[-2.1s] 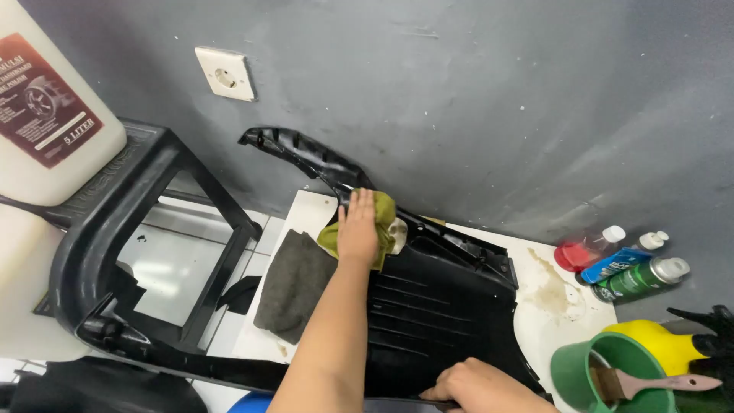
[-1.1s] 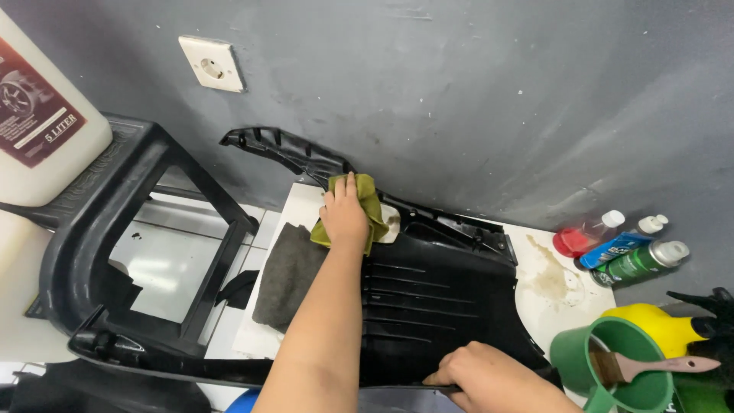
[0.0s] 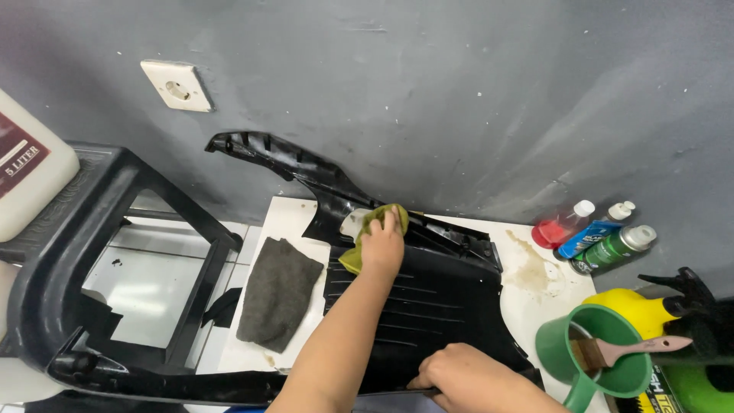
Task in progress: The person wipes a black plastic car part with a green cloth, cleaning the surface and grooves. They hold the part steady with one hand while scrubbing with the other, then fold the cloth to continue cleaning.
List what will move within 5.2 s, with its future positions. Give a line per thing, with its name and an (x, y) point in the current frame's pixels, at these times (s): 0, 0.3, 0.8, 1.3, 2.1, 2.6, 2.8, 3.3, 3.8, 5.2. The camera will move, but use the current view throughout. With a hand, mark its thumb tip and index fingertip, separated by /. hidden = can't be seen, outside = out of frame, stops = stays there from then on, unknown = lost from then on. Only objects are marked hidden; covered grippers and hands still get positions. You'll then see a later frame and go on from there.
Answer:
black plastic vehicle panel: (422, 305) (425, 304) (431, 317) (416, 264) (402, 275) (395, 273) (395, 270) (390, 270) (401, 261) (428, 242)
green cloth: (374, 232) (378, 236) (394, 261) (449, 320) (436, 294) (393, 308) (381, 310) (335, 304) (358, 278) (423, 300)
left hand: (394, 237)/(391, 208) (392, 246)/(392, 211) (408, 288)/(427, 269) (462, 342)/(464, 295) outside/(317, 358) outside/(291, 377) outside/(294, 370) (327, 406)/(297, 371) outside/(300, 370) (349, 386)/(319, 305)
right hand: (425, 399)/(404, 398) (431, 393)/(408, 395) (436, 395)/(404, 392) (436, 373)/(406, 364) (424, 309)/(428, 282) (380, 317)/(383, 295) (374, 305)/(381, 296) (329, 309)/(338, 303) (354, 275)/(364, 270) (424, 306)/(424, 284)

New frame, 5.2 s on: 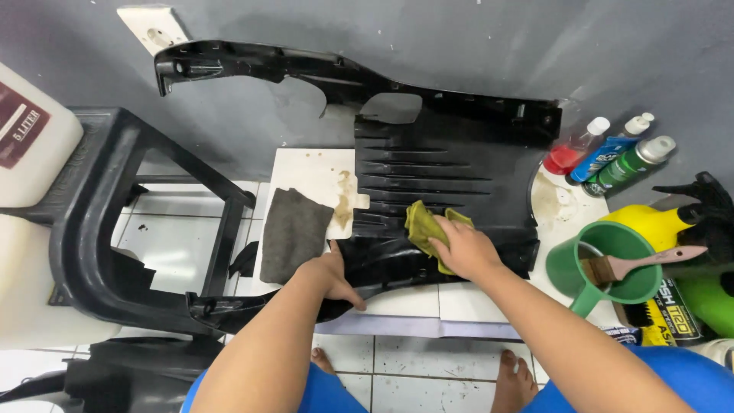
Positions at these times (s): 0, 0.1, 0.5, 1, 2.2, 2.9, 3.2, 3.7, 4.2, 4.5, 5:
black plastic vehicle panel: (434, 174) (433, 171) (444, 163) (435, 160) (429, 154) (427, 152) (431, 148) stops
green cloth: (434, 233) (424, 238) (432, 227) (433, 228) (357, 252) (416, 223) (419, 228) (440, 229) (437, 225) (463, 210) (431, 237)
left hand: (367, 312)/(333, 245) (371, 313)/(335, 247) (387, 303)/(347, 233) (334, 301)/(316, 299) (335, 292)/(321, 293) (335, 290)/(321, 294) (330, 282)/(317, 289) (331, 283)/(318, 288) (334, 283)/(318, 282) (334, 281)/(319, 282) (336, 282)/(314, 299)
right hand: (434, 238)/(433, 218) (424, 244)/(420, 215) (430, 245)/(426, 228) (432, 240)/(423, 224) (348, 252)/(351, 243) (413, 224)/(410, 207) (419, 229)/(419, 215) (447, 224)/(443, 207) (443, 212)/(445, 198) (454, 210)/(467, 190) (437, 230)/(431, 221)

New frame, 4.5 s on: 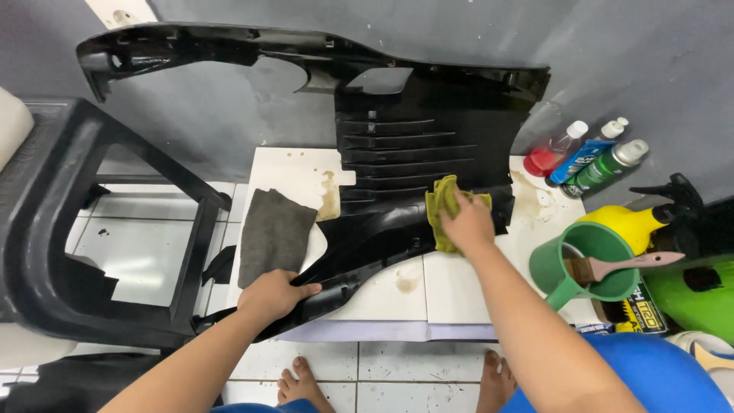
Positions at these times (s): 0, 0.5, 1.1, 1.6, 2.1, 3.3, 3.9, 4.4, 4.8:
black plastic vehicle panel: (419, 147) (422, 149) (424, 149) (407, 156) (419, 154) (421, 162) (426, 157) (414, 155) (417, 155)
green cloth: (450, 212) (418, 239) (421, 253) (475, 189) (418, 215) (498, 198) (441, 218) (468, 192) (466, 207)
left hand: (320, 287)/(304, 288) (322, 288)/(299, 306) (319, 284)/(299, 298) (309, 289)/(277, 276) (311, 289)/(291, 298) (311, 294)/(282, 292) (312, 292)/(284, 302) (312, 293)/(280, 284) (309, 292)/(287, 300)
right hand: (442, 212)/(454, 191) (425, 232)/(417, 223) (416, 240)/(411, 229) (490, 156)/(503, 141) (428, 234)/(423, 210) (499, 216)/(511, 205) (464, 233)/(437, 217) (477, 219)/(477, 192) (474, 222)/(479, 204)

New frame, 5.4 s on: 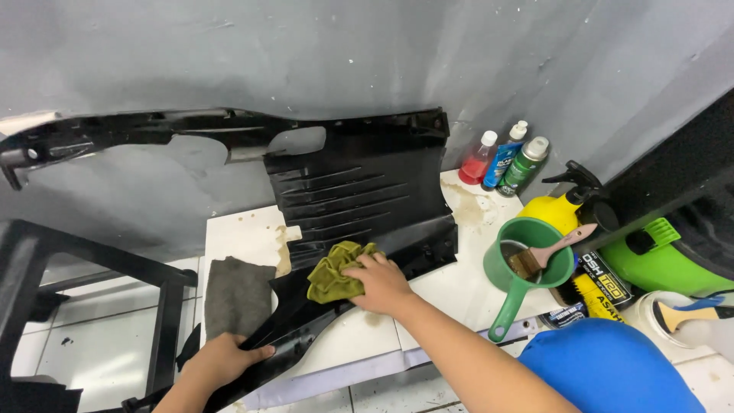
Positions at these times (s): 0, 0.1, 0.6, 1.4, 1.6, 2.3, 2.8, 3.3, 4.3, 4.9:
black plastic vehicle panel: (358, 193) (355, 190) (355, 195) (357, 182) (359, 178) (355, 182) (356, 180) (353, 175) (359, 169) (366, 173)
green cloth: (339, 271) (344, 265) (354, 256) (342, 261) (342, 262) (333, 269) (322, 272) (302, 269) (306, 271) (339, 261)
left hand: (275, 347)/(248, 365) (277, 351)/(254, 356) (277, 351)/(254, 363) outside/(256, 375) outside/(263, 357) outside/(270, 336) outside/(268, 334) (235, 400)/(266, 332) (236, 392)/(271, 319) (244, 393)/(273, 319)
right hand: (350, 296)/(342, 273) (368, 281)/(349, 267) (370, 279)/(361, 257) (357, 284)/(336, 260) (357, 285)/(337, 262) (336, 294)/(334, 281) (331, 298)/(321, 277) (304, 283)/(306, 269) (313, 290)/(303, 274) (339, 278)/(340, 285)

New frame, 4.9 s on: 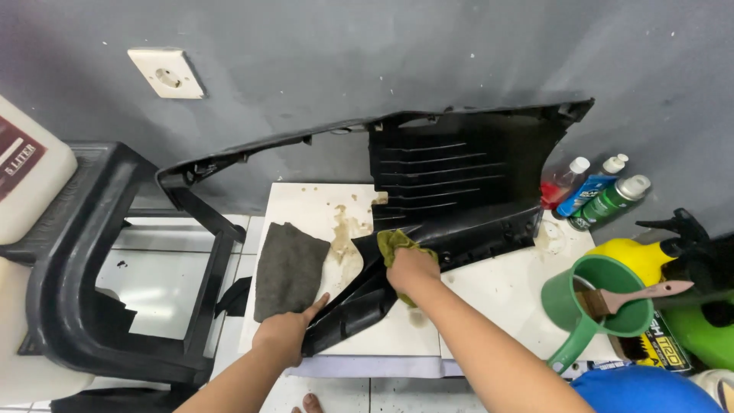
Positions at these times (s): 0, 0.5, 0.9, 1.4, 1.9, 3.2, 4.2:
green cloth: (401, 252) (400, 270) (389, 282) (359, 322) (396, 295) (376, 283) (364, 299)
left hand: (288, 356)/(326, 293) (286, 354)/(329, 296) (293, 368)/(324, 303) (296, 367)/(325, 302) (291, 363)/(322, 301) (293, 358)/(323, 302) (366, 179)/(354, 86)
right hand: (399, 270)/(396, 277) (403, 284)/(405, 293) (391, 295)/(402, 292) (354, 349)/(366, 346) (386, 280)/(384, 274) (368, 315)/(369, 295) (367, 325)/(355, 303)

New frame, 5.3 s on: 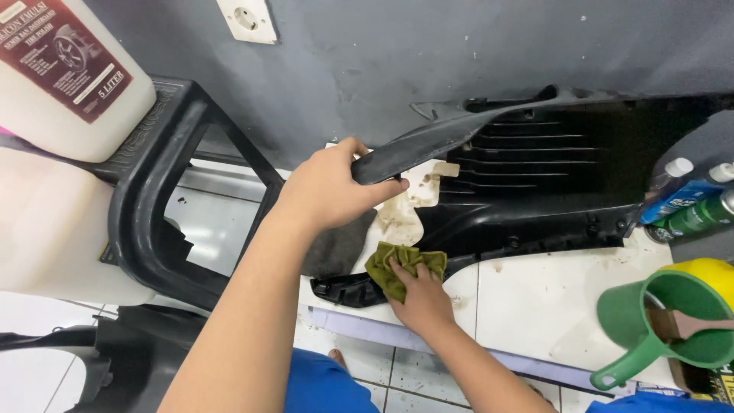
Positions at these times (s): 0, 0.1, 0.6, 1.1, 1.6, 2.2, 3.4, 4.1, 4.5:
black plastic vehicle panel: (528, 166) (527, 168) (540, 164) (532, 161) (526, 164) (538, 161) stops
green cloth: (404, 265) (403, 266) (403, 268) (403, 272) (399, 271) (409, 256) (377, 277) (395, 265) (402, 264)
left hand: (402, 194)/(369, 165) (393, 184)/(348, 124) (343, 287)/(288, 241) (340, 325)/(334, 279) (352, 307)/(341, 275) (353, 298)/(344, 273) (348, 296)/(342, 274) (350, 301)/(342, 276) (352, 301)/(343, 277)
right hand: (390, 295)/(393, 263) (389, 296)/(391, 263) (392, 297)/(393, 267) (395, 301)/(396, 277) (391, 299)/(389, 274) (418, 282)/(415, 274) (371, 307)/(360, 287) (395, 293)/(399, 246) (404, 296)/(380, 290)

